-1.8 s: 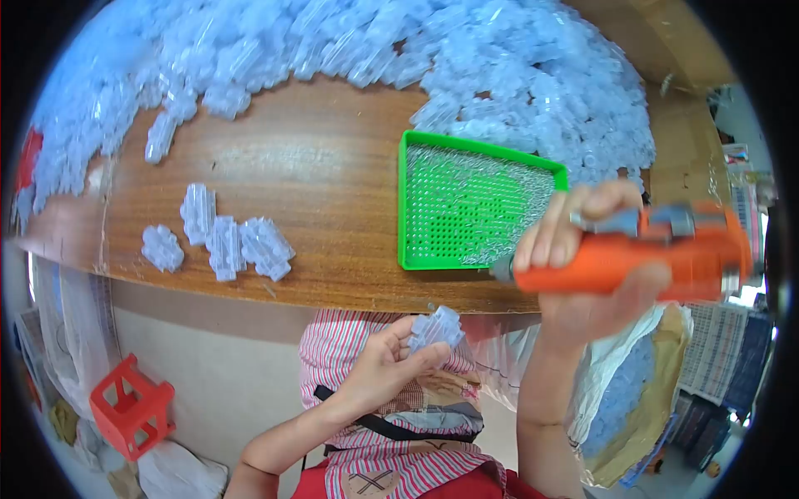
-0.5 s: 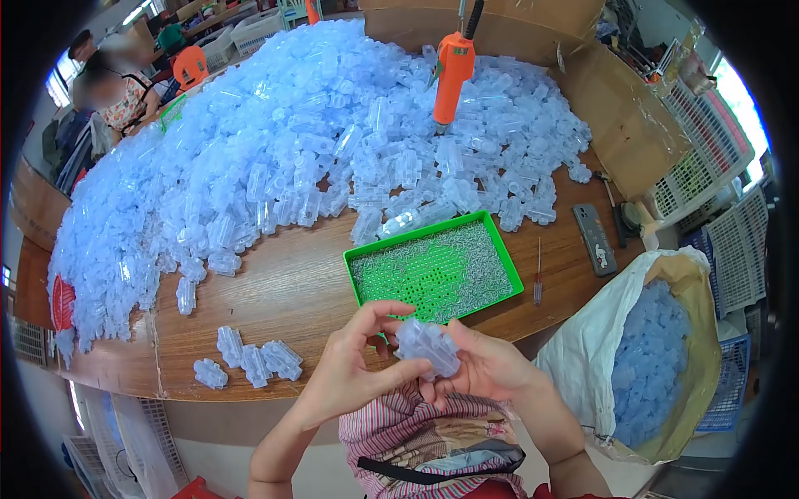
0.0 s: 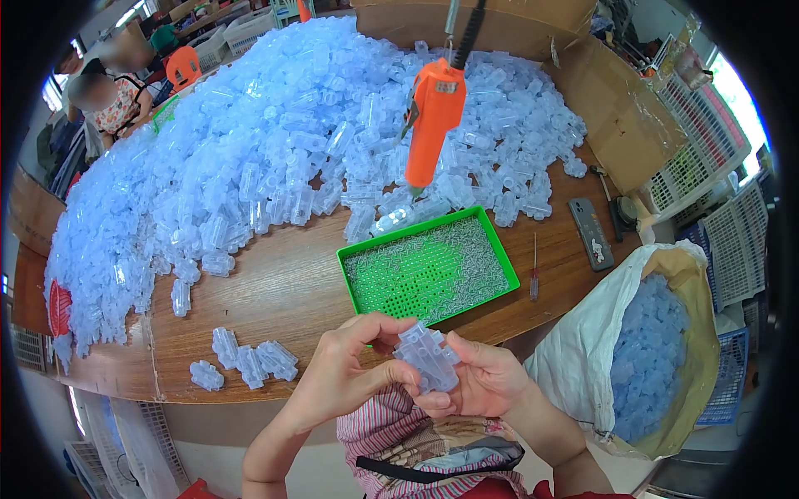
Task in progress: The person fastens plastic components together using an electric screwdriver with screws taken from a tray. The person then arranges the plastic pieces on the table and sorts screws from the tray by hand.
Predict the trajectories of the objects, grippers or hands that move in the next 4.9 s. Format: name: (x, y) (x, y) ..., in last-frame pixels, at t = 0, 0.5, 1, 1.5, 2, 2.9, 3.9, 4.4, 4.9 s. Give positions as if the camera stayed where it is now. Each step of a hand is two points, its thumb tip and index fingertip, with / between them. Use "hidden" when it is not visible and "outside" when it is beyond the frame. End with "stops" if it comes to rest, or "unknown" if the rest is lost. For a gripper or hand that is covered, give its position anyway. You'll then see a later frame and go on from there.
translucent blue plastic component: (427, 358) (449, 332) (538, 347) (560, 351) (552, 352) (577, 365) hidden hidden hidden
left hand: (416, 375)/(406, 327) (443, 352)/(432, 299) (516, 346)/(516, 313) (532, 340)/(528, 342) (527, 332)/(523, 337) (550, 380)/(557, 317) (530, 374)/(538, 343) unknown
right hand: (454, 331)/(408, 358) (488, 311)/(431, 326) (530, 380)/(553, 325) (583, 372)/(571, 328) (574, 366)/(563, 327) (590, 384)/(606, 335) (679, 359)/(703, 341) unknown

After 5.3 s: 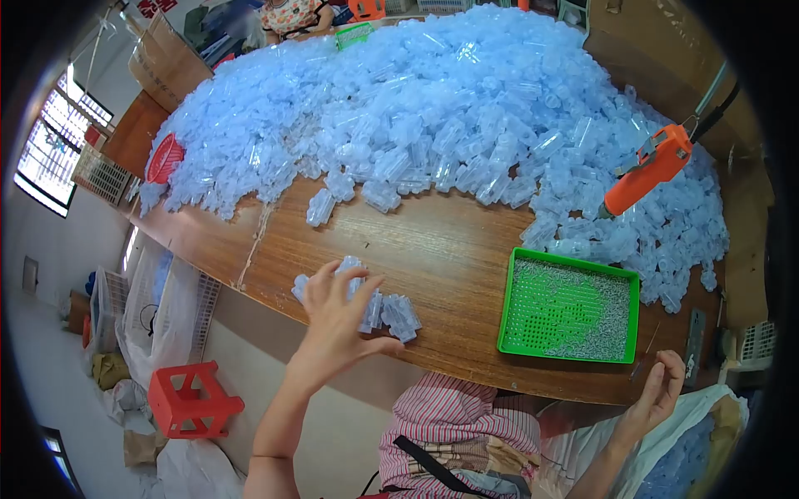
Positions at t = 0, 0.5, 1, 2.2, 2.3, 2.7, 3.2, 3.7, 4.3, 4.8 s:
orange electric screwdriver: (649, 170) (649, 170) (649, 170) (649, 170) (659, 172) (655, 281) (627, 336) (622, 339) (616, 434) (595, 447)
translucent blue plastic component: (399, 317) (468, 343) (531, 372) (516, 399) (511, 410) stops
left hand: (396, 342)/(377, 287) (464, 373)/(463, 310) (527, 377)/(518, 328) (519, 407)/(529, 385) (514, 414)/(525, 398) (512, 409)/(521, 402) stops
right hand: (661, 368)/(661, 357) (561, 382)/(566, 360) (549, 389)/(539, 369) (681, 227)/(708, 208) (676, 197)/(676, 158) (643, 269)/(609, 258) (610, 334)/(562, 305) (602, 337)/(555, 309) (597, 451)/(565, 389) (539, 457)/(531, 398)

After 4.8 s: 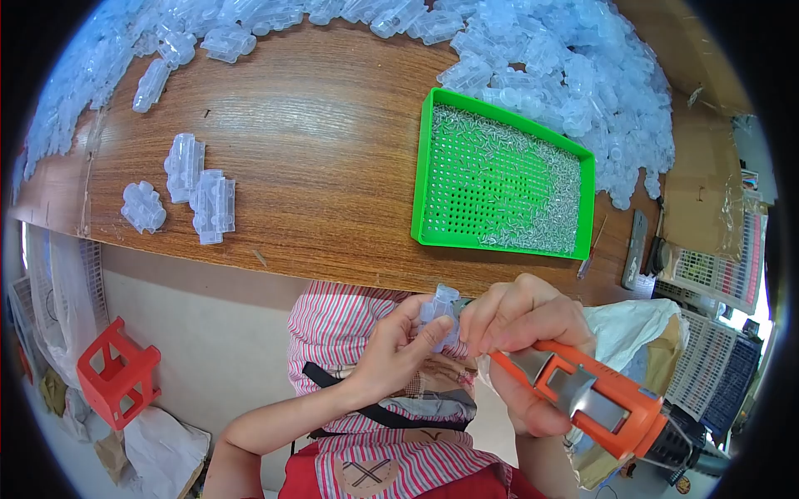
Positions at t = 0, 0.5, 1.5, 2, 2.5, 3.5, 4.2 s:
orange electric screwdriver: (578, 388) (652, 326) (602, 240) (598, 375) (572, 379) (596, 227) (604, 370)
right hand: (540, 459)/(503, 343) (690, 381)/(616, 260) (629, 267)/(520, 181) (622, 447)/(563, 336) (556, 452)/(507, 339) (642, 248)/(534, 171) (619, 433)/(573, 328)

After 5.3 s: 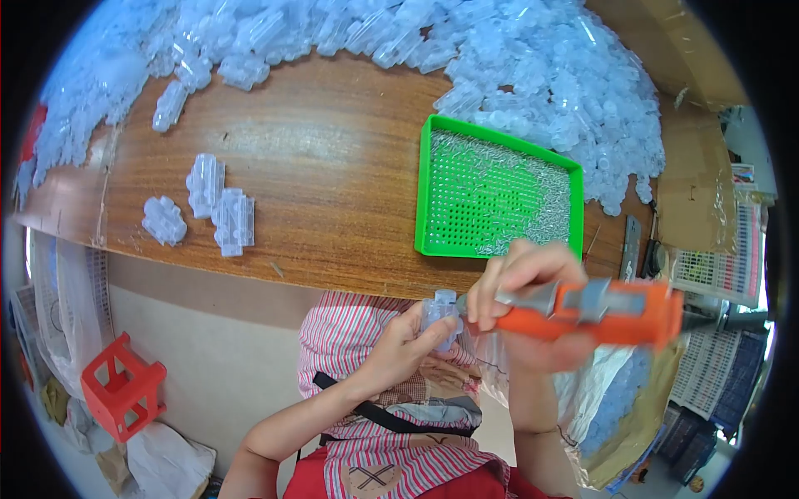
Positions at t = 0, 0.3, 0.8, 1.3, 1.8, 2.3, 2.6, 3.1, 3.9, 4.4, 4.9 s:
orange electric screwdriver: (577, 312) (667, 192) (698, 182) stops
translucent blue plastic component: (441, 319) (474, 332) (553, 286) (596, 292) (603, 309) (631, 332) hidden hidden hidden hidden hidden
translucent blue plastic component: (233, 221) (233, 221) (233, 221) (233, 221) (233, 221) (233, 221) (233, 221) (233, 221) (252, 212) (446, 291) (445, 292)
left hand: (450, 320)/(456, 313) (478, 368)/(493, 316) (517, 309)/(553, 255) (573, 290)/(572, 253) (577, 304)/(600, 260) (583, 321)/(605, 276) (578, 319)/(599, 287) (278, 170)/(280, 131) (255, 257)/(233, 173) (405, 276)/(466, 284) (420, 262)/(470, 285)
right hand: (594, 351)/(517, 265) (674, 185)/(640, 138) (577, 311)/(622, 254) (615, 316)/(600, 285) (621, 334)/(603, 289) (635, 358)/(637, 328) (671, 419)/(686, 422) (688, 471)/(710, 458) (649, 443)/(626, 413) (478, 306)/(469, 246) (484, 308)/(469, 242)

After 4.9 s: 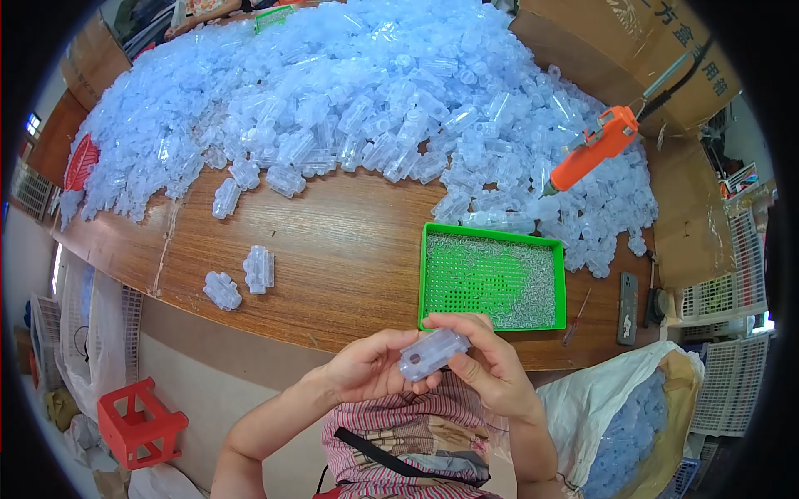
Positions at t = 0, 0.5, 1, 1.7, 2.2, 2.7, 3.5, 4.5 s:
orange electric screwdriver: (594, 150) (594, 150) (579, 171) (496, 270) (477, 274) (506, 330) (467, 374) (476, 287)
translucent blue plastic component: (432, 353) (413, 337) (421, 369) (435, 381) (436, 379) (438, 378) (436, 378) (423, 394)
left hand: (408, 330)/(446, 346) (425, 369)/(417, 319) (423, 374)/(432, 358) (440, 384)/(447, 378) (442, 381)/(448, 379) (441, 382)/(448, 377) (439, 382)/(447, 375) (418, 396)/(419, 380)
right hand: (451, 359)/(440, 316) (571, 160)/(602, 142) (566, 182)/(567, 159) (500, 272)/(467, 250) (493, 274)/(460, 253) (560, 356)/(493, 303) (461, 414)/(445, 362) (509, 290)/(467, 259)

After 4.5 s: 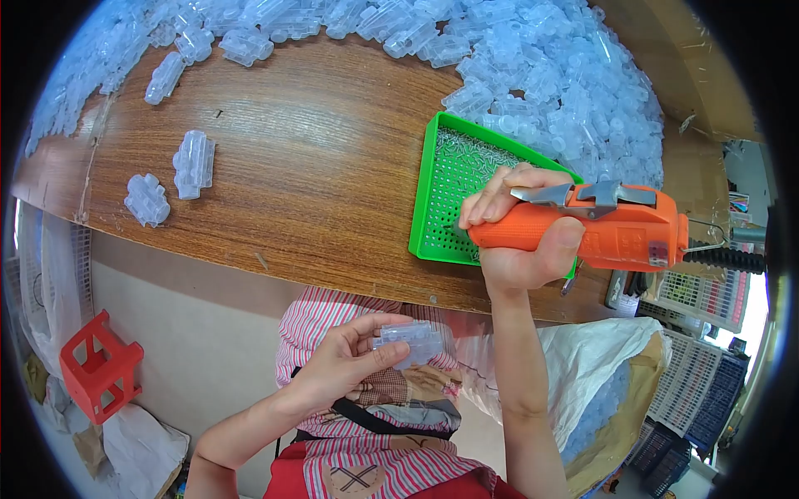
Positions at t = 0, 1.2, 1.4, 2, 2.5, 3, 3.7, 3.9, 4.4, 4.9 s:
orange electric screwdriver: (581, 227) (568, 358) (554, 359) (613, 309) (578, 221) (574, 221) (567, 354) (552, 349) (542, 364) (671, 180)
translucent blue plastic component: (409, 343) (429, 322) (429, 322) (426, 323) (429, 321) (433, 319) (428, 314) (426, 313) (423, 312) (503, 345)
left hand: (406, 350)/(404, 323) (428, 330)/(421, 313) (429, 330)/(420, 314) (428, 335)/(417, 317) (427, 335)/(420, 316) (430, 333)/(425, 312) (432, 326)/(419, 312) (431, 327)/(417, 311) (432, 327)/(419, 312) (492, 371)/(499, 307)
right hand: (589, 236)/(518, 171) (565, 403)/(517, 311) (538, 410)/(491, 314) (640, 338)/(563, 237) (571, 223)/(501, 165) (571, 230)/(499, 165) (571, 399)/(503, 306) (538, 401)/(489, 308) (504, 393)/(471, 288) (653, 181)/(630, 143)

